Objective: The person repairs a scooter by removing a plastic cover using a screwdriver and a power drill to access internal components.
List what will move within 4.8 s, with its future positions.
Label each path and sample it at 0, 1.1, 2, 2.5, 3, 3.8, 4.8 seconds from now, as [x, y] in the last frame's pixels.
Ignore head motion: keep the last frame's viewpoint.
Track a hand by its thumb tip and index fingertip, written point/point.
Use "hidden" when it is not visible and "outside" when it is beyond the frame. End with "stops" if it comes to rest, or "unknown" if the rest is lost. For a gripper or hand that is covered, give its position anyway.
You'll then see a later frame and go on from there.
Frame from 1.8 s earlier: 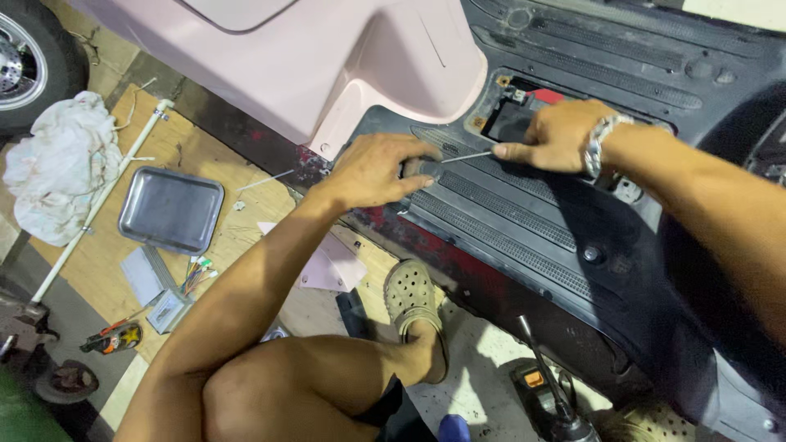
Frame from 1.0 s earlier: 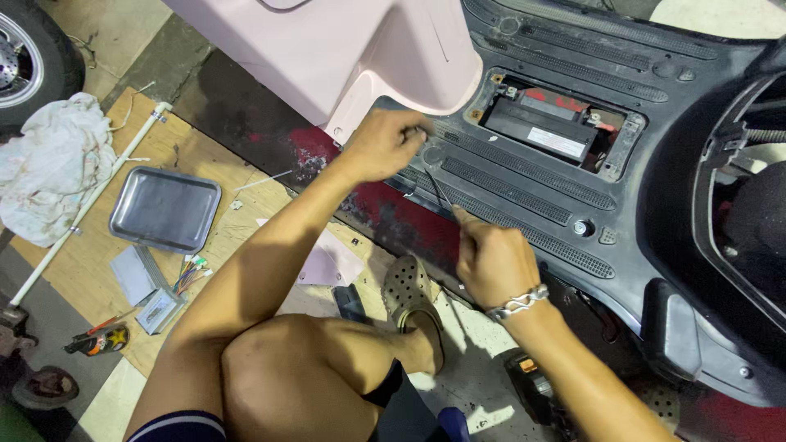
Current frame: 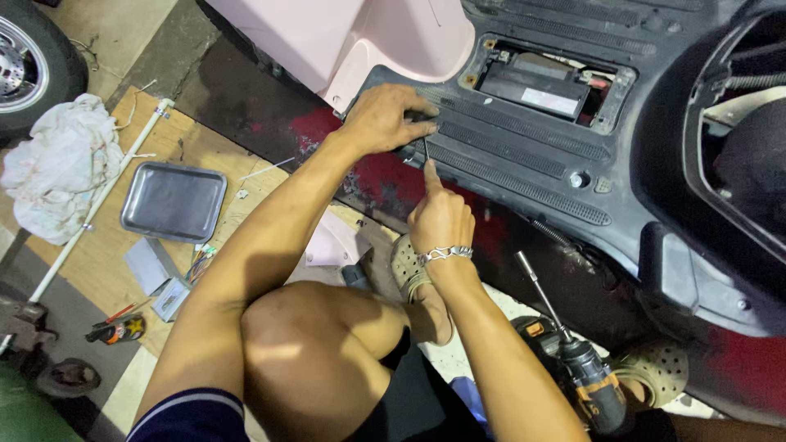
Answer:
yellow-handled screwdriver: [427, 157] [437, 158] [442, 156] [636, 124] [645, 60] [641, 28] [643, 44]
small black bolt cap: [429, 125] [429, 125] [418, 111] hidden hidden hidden hidden
left hand: [432, 131]/[430, 116] [438, 115]/[424, 119] [426, 124]/[427, 107] [493, 46]/[485, 76] [632, 19]/[645, 3] [627, 27]/outside outside
right hand: [428, 203]/[431, 164] [434, 212]/[442, 169] [447, 180]/[452, 155] [627, 129]/[644, 105] [614, 103]/[646, 71] [629, 64]/[639, 42] [612, 86]/[647, 47]

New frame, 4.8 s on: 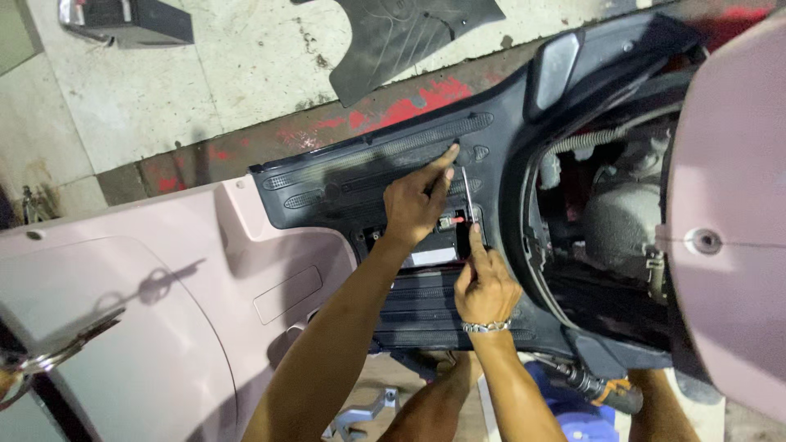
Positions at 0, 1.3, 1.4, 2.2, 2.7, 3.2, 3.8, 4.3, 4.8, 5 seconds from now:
yellow-handled screwdriver: [469, 203] [470, 193] [469, 198] [456, 183] [391, 220] [368, 230] [364, 210] [378, 224] [443, 230] [425, 241]
small black bolt cap: [463, 155] [463, 155] [463, 155] [447, 164] hidden hidden hidden hidden hidden hidden
left hand: [451, 169]/[453, 144] [462, 172]/[454, 140] [463, 172]/[455, 139] [458, 171]/[449, 140] [342, 218]/[359, 227] [328, 211]/[322, 186] [322, 201]/[319, 185] [334, 194]/[321, 193] [324, 245]/[345, 254] [389, 276]/[400, 303]
right hand: [470, 257]/[472, 220] [489, 233]/[493, 209] [483, 233]/[486, 211] [470, 212]/[468, 177] [408, 255]/[403, 231] [370, 275]/[363, 241] [362, 238]/[353, 217] [381, 255]/[380, 236] [461, 297]/[463, 258] [497, 363]/[497, 327]

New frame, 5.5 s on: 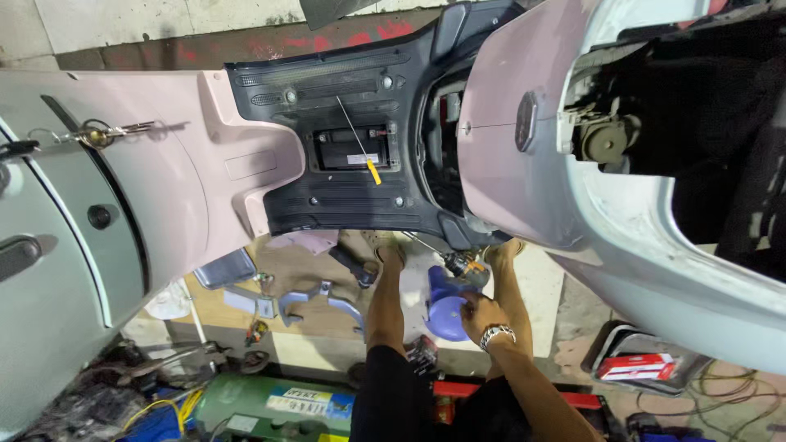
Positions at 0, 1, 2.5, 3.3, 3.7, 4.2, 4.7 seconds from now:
left hand: [408, 252]/[414, 266] [673, 361]/[674, 372] outside outside outside outside [482, 341]/[486, 335]
right hand: [462, 308]/[459, 296] [690, 419]/[683, 403] outside outside outside outside/[739, 420] [522, 267]/[533, 269]

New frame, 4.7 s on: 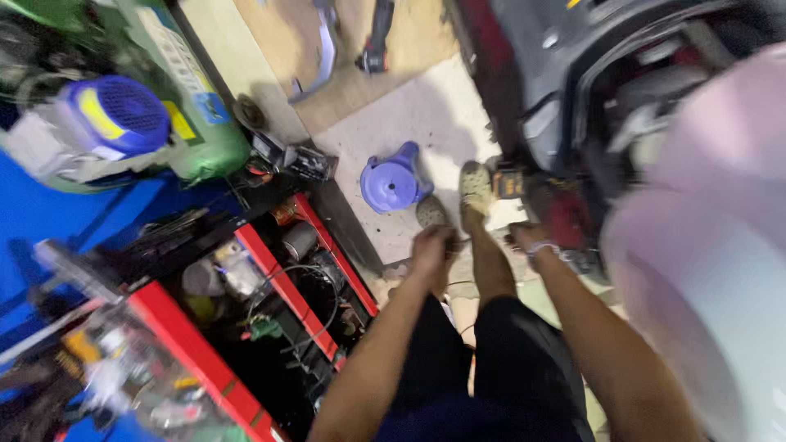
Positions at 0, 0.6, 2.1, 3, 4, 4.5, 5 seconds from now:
red and black cordless drill: [377, 37] [377, 37] [377, 37] [428, 97] [534, 136] [513, 124] [540, 72]
orange and black impact driver: [511, 184] [526, 194] [361, 242] [379, 256] stops
left hand: [448, 229]/[454, 229] [476, 212]/[478, 209] [363, 241]/[333, 248] [424, 111]/[398, 109] outside [521, 35]/[513, 40] [548, 29]/[532, 42]
right hand: [505, 224]/[504, 234] [563, 175]/[572, 179] [398, 254]/[395, 238] [433, 151]/[450, 129] [494, 148]/[497, 149] [481, 144]/[481, 156] [505, 104]/[509, 118]

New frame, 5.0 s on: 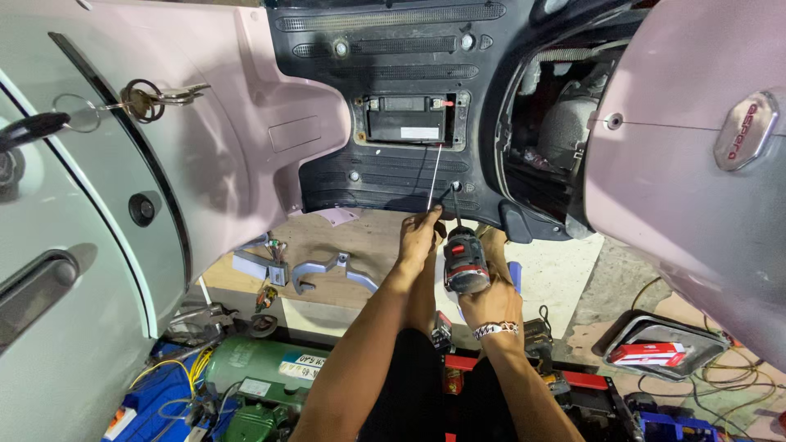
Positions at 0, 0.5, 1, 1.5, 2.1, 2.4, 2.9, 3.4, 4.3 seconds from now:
yellow-handled screwdriver: [432, 190] [400, 197] [418, 201] [414, 174] [472, 173] [471, 168] [479, 174] [471, 168] [473, 175]
red and black cordless drill: [464, 259] [444, 240] [441, 248] [444, 259] [487, 292] [505, 291] [523, 295] stops
left hand: [438, 207]/[440, 226] [413, 219]/[429, 218] [418, 220]/[428, 225] [433, 193]/[433, 186] [456, 195]/[450, 188] stops
right hand: [471, 293]/[485, 286] [450, 274]/[471, 271] [433, 273]/[451, 275] [441, 295]/[463, 290] [483, 322]/[495, 315] [497, 319]/[510, 306] [514, 325]/[528, 313] [513, 324]/[525, 314] [506, 324]/[515, 319]

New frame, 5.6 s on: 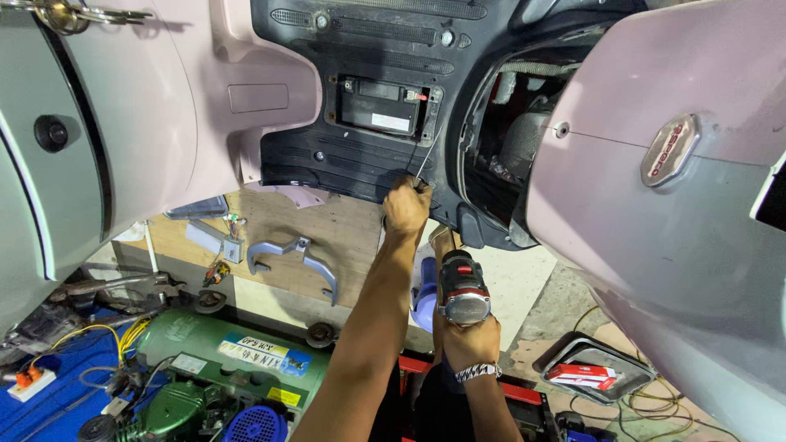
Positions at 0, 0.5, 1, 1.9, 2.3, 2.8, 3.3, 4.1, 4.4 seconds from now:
yellow-handled screwdriver: [424, 163] [357, 173] [349, 124] [311, 79] [311, 79] [311, 79] [311, 79] [311, 79] hidden
red and black cordless drill: [463, 287] [472, 291] [454, 266] [447, 120] [440, 108] [424, 47] [421, 56] [447, 99] [386, 98]
left hand: [426, 184]/[415, 184] [386, 190]/[393, 184] [367, 156]/[366, 163] [426, 78]/[438, 83] [435, 68]/[445, 72] [418, 51]/[428, 61] [445, 35]/[446, 16] [455, 63]/[455, 38] [348, 42]/[352, 53]
right hand: [447, 311]/[456, 313] [448, 314]/[462, 314] [425, 292]/[445, 296] [431, 150]/[449, 156] [422, 137]/[443, 137] [430, 77]/[465, 78] [428, 95]/[457, 92] [443, 140]/[467, 128] [397, 138]/[412, 116]

